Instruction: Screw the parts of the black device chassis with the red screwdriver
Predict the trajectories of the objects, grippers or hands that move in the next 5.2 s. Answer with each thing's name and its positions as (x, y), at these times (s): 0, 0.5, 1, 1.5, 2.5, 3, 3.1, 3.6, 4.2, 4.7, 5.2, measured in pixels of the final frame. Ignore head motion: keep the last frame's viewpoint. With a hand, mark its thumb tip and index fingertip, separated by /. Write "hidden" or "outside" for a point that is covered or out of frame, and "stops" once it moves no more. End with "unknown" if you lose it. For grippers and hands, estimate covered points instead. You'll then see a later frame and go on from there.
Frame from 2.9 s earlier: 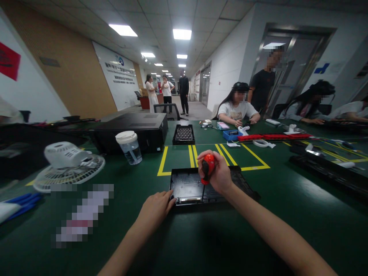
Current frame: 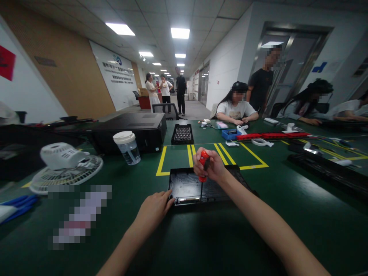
right hand: (206, 151)/(200, 159) (207, 151)/(201, 156) (206, 153)/(200, 157) (206, 154)/(201, 158) (205, 153)/(203, 157) (204, 154)/(207, 158) (203, 154)/(206, 158) (201, 155)/(208, 160) (202, 154)/(211, 162) (202, 152)/(210, 160) (203, 151)/(201, 159)

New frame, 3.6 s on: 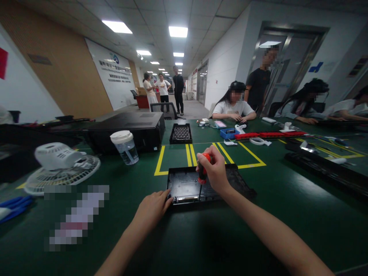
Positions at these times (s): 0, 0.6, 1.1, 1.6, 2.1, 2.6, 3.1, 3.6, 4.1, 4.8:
right hand: (199, 154)/(206, 159) (200, 153)/(208, 161) (200, 151)/(208, 159) (201, 150)/(199, 158) (207, 151)/(200, 159) (202, 149)/(195, 156) (201, 152)/(198, 162) (202, 149)/(202, 162) (202, 149)/(200, 160) (200, 150)/(197, 160)

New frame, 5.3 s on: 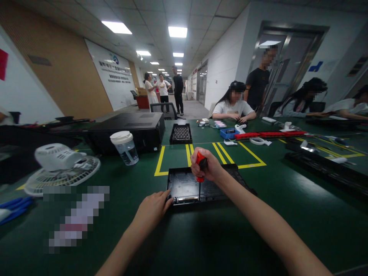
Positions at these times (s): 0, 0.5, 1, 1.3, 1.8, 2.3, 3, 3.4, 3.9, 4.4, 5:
right hand: (199, 150)/(196, 161) (201, 149)/(197, 159) (201, 150)/(198, 158) (201, 150)/(198, 159) (202, 150)/(199, 159) (203, 150)/(200, 159) (204, 150)/(201, 160) (204, 151)/(201, 160) (200, 156)/(197, 164) (207, 155)/(199, 163) (206, 156)/(200, 163)

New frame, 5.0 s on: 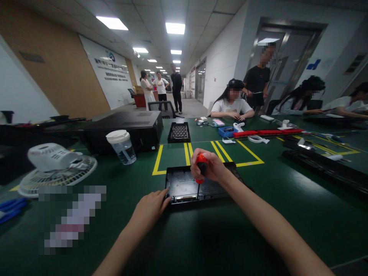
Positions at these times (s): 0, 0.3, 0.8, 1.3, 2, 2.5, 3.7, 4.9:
red and black screwdriver: (201, 170) (200, 170) (200, 170) (200, 170) (200, 168) (197, 161) (182, 181) (202, 168)
left hand: (170, 198)/(169, 190) (170, 198)/(169, 190) (170, 198)/(168, 190) (170, 198)/(169, 190) (169, 198)/(168, 191) (169, 198)/(169, 190) (172, 195)/(173, 181) (170, 194)/(169, 188)
right hand: (203, 155)/(197, 161) (204, 155)/(198, 163) (202, 155)/(196, 163) (203, 154)/(196, 162) (202, 151)/(196, 159) (191, 169)/(193, 166) (174, 187)/(175, 185) (187, 172)/(191, 172)

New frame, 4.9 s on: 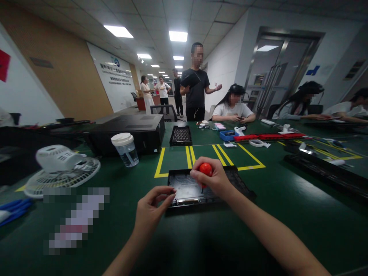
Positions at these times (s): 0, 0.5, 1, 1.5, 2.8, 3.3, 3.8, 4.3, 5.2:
red and black screwdriver: (205, 171) (222, 167) (219, 170) (219, 171) (212, 163) (194, 161) (181, 168) (180, 169) (176, 172)
small black screw: (175, 192) (184, 201) (187, 200) (187, 200) (185, 194) (180, 194) (176, 203) (176, 203) hidden
left hand: (174, 196)/(172, 190) (181, 202)/(184, 197) (185, 205)/(187, 200) (185, 205)/(188, 200) (170, 198)/(168, 183) (170, 208)/(170, 188) stops
right hand: (191, 175)/(195, 175) (237, 143)/(236, 149) (234, 147)/(233, 152) (234, 148)/(233, 153) (226, 138)/(221, 145) (203, 139)/(195, 146) (184, 151)/(177, 158) (183, 152)/(176, 159) (177, 156)/(169, 164)

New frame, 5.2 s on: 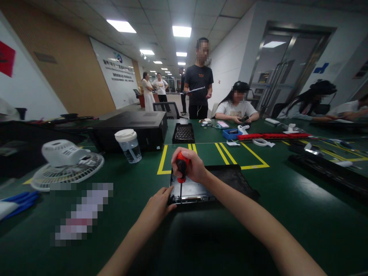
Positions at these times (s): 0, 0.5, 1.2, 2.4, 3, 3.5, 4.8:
right hand: (183, 153)/(175, 161) (182, 155)/(175, 163) (178, 156)/(174, 161) (171, 156)/(180, 158) (183, 149)/(175, 153) (181, 153)/(169, 158) (177, 159)/(171, 160)

